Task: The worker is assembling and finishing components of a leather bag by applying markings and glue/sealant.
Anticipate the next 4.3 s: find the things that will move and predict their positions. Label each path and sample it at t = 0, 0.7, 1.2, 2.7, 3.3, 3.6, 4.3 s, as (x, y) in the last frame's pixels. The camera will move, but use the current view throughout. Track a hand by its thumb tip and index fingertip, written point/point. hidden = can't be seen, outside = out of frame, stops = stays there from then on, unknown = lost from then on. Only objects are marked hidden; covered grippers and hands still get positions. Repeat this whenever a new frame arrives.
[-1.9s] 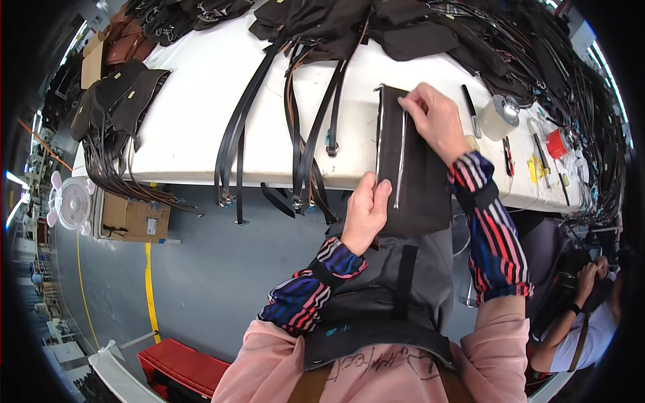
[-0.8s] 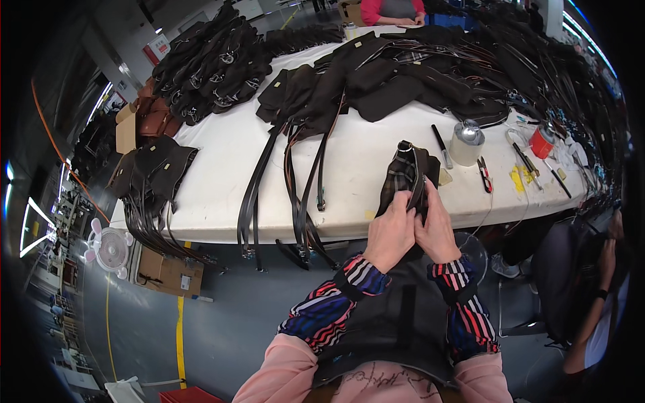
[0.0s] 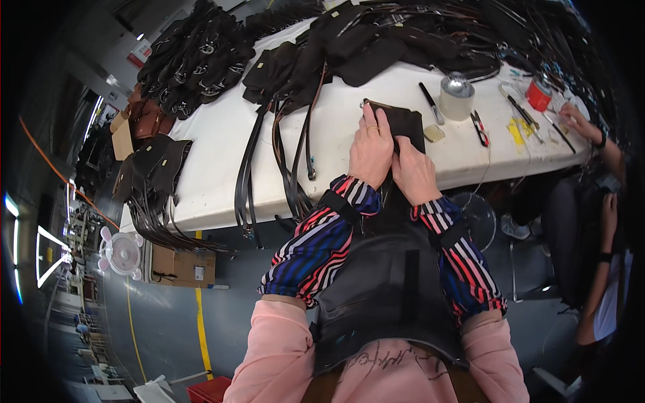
dark zippered pouch with plaid lining: (397, 143) (418, 257) (425, 269) (431, 268) (427, 266) (429, 258) (433, 244)
left hand: (382, 138)/(375, 110) (406, 251)/(415, 236) (429, 259)/(430, 265) (435, 253)/(430, 258) (428, 255)/(425, 259) (431, 245)/(431, 240) (408, 233)/(418, 194)
right hand: (395, 151)/(399, 142) (438, 252)/(436, 243) (449, 249)/(445, 241) (476, 234)/(474, 235) (538, 156)/(543, 162) (500, 210)/(499, 209) (450, 224)/(445, 209)

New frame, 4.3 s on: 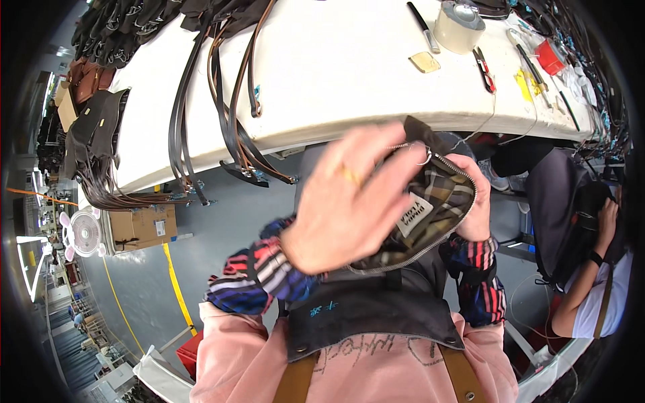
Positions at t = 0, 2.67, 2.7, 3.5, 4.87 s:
dark zippered pouch with plaid lining: (421, 204) (406, 186) (405, 185) (398, 184) (415, 173)
left hand: (395, 196)/(420, 147) (365, 239)/(365, 218) (363, 239)/(365, 220) (376, 235)/(382, 214) (411, 214)/(416, 202)
right hand: (445, 181)/(440, 161) (443, 142)/(437, 155) (443, 143)/(437, 156) (431, 157)/(431, 138) (424, 223)/(431, 208)

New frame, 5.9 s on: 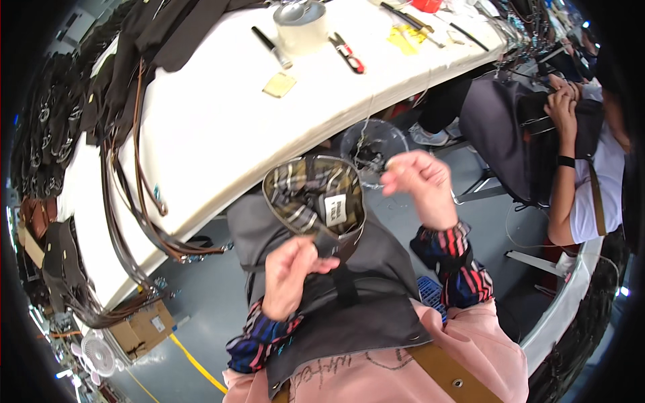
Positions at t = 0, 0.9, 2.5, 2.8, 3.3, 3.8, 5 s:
dark zippered pouch with plaid lining: (314, 201) (315, 222) (287, 261) (295, 256) (300, 257) (303, 266) (302, 262)
black-handled brush: (271, 47) (271, 47) (277, 12) outside outside (345, 227) (338, 220)
left hand: (310, 250)/(322, 247) (347, 299)/(336, 299) (264, 236)/(272, 249) (273, 232)/(282, 243) (288, 239)/(292, 238) (291, 244)/(297, 233) (291, 242)/(298, 227)
right hand: (400, 163)/(393, 161) (308, 176)/(310, 147) (274, 22)/(275, 16) outside outside (315, 216)/(319, 212) (312, 210)/(318, 211)

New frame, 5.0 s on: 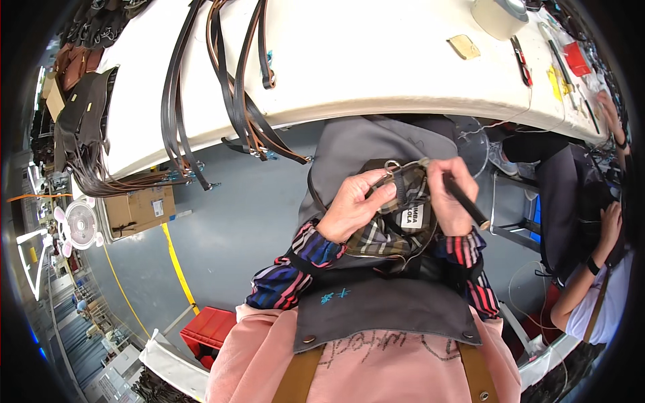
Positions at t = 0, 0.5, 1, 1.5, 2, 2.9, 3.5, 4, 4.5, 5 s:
black-handled brush: (456, 192) (433, 232) (426, 227) (427, 222) (434, 205) (451, 189) (555, 157) outside hidden (455, 192)
left hand: (395, 188)/(405, 177) (384, 215)/(398, 184) (374, 227)/(396, 181) (372, 220)/(392, 173) (371, 218)/(387, 170) (364, 215)/(394, 183) (356, 213)/(386, 186) (361, 211)/(385, 185) (385, 199)/(400, 178) (380, 194)/(392, 179)
right hand: (431, 169)/(435, 172) (403, 205)/(408, 205) (395, 206)/(399, 205) (393, 206)/(396, 207) (403, 183)/(405, 183) (421, 169)/(420, 174) (531, 111)/(524, 122) outside (567, 34)/(558, 32) (423, 169)/(423, 173)

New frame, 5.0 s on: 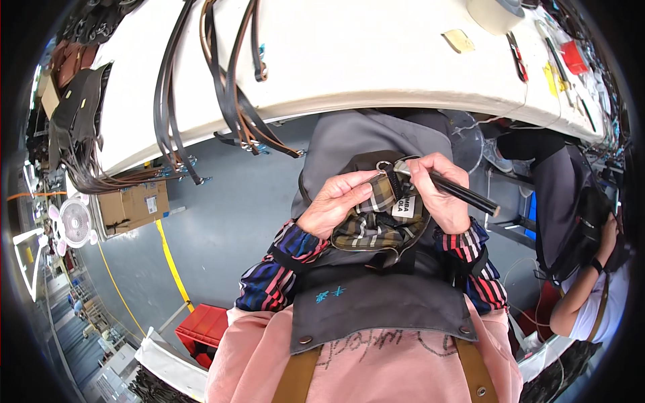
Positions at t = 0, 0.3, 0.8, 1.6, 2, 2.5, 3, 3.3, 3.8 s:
dark zippered pouch with plaid lining: (380, 210) (380, 208) (377, 210) (413, 170) (424, 171) (371, 236) (359, 229) (381, 221) (402, 210)
black-handled brush: (448, 186) (447, 175) (436, 213) (486, 174) (486, 194) (430, 219) (421, 213) (442, 214) (509, 212)
left hand: (372, 189)/(384, 174) (372, 188)/(384, 170) (362, 215)/(392, 174) (336, 155)/(329, 132) (386, 150)/(380, 132) (372, 200)/(375, 190) (359, 199)/(355, 202) (382, 201)/(380, 209) (404, 204)/(402, 214)
right hand: (415, 164)/(415, 167) (418, 154)/(418, 157) (405, 179)/(406, 181) (451, 144)/(452, 141) (462, 173)/(462, 170) (399, 190)/(406, 185) (389, 186)/(387, 181) (411, 185)/(409, 178) (484, 194)/(468, 172)

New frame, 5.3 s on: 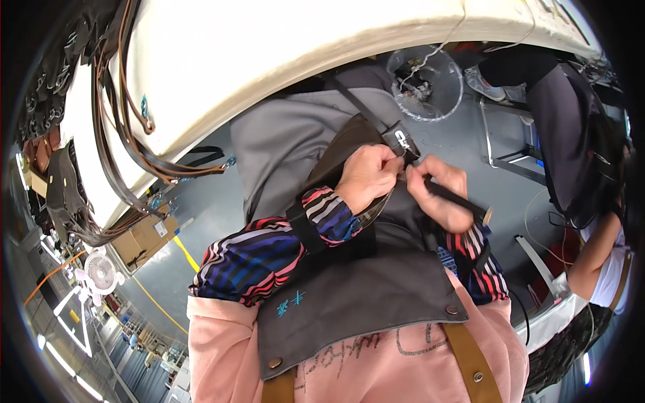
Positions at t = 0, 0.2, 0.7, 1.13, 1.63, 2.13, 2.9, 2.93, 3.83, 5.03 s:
dark zippered pouch with plaid lining: (361, 166) (366, 164) (366, 164) (363, 166) (360, 180) (276, 219) (347, 187) (346, 187) (338, 186) (330, 195)
black-handled brush: (447, 194) (458, 195) (463, 189) (441, 217) (491, 197) (336, 184) (484, 193) (485, 200) (425, 240) (440, 222)
left hand: (404, 160)/(398, 173) (403, 164)/(396, 176) (405, 160)/(397, 172) (403, 165)/(396, 176) (364, 153)/(367, 167) (246, 188)/(240, 159) (372, 183)/(369, 189) (372, 182)/(368, 189) (368, 189)/(362, 200) (339, 193)/(336, 200)
right hand: (426, 160)/(432, 164) (424, 163)/(430, 167) (432, 158)/(436, 164) (404, 193)/(411, 193) (455, 152)/(451, 140) (287, 153)/(281, 137) (446, 161)/(432, 145) (447, 167)/(434, 155) (390, 205)/(393, 209) (399, 191)/(405, 178)

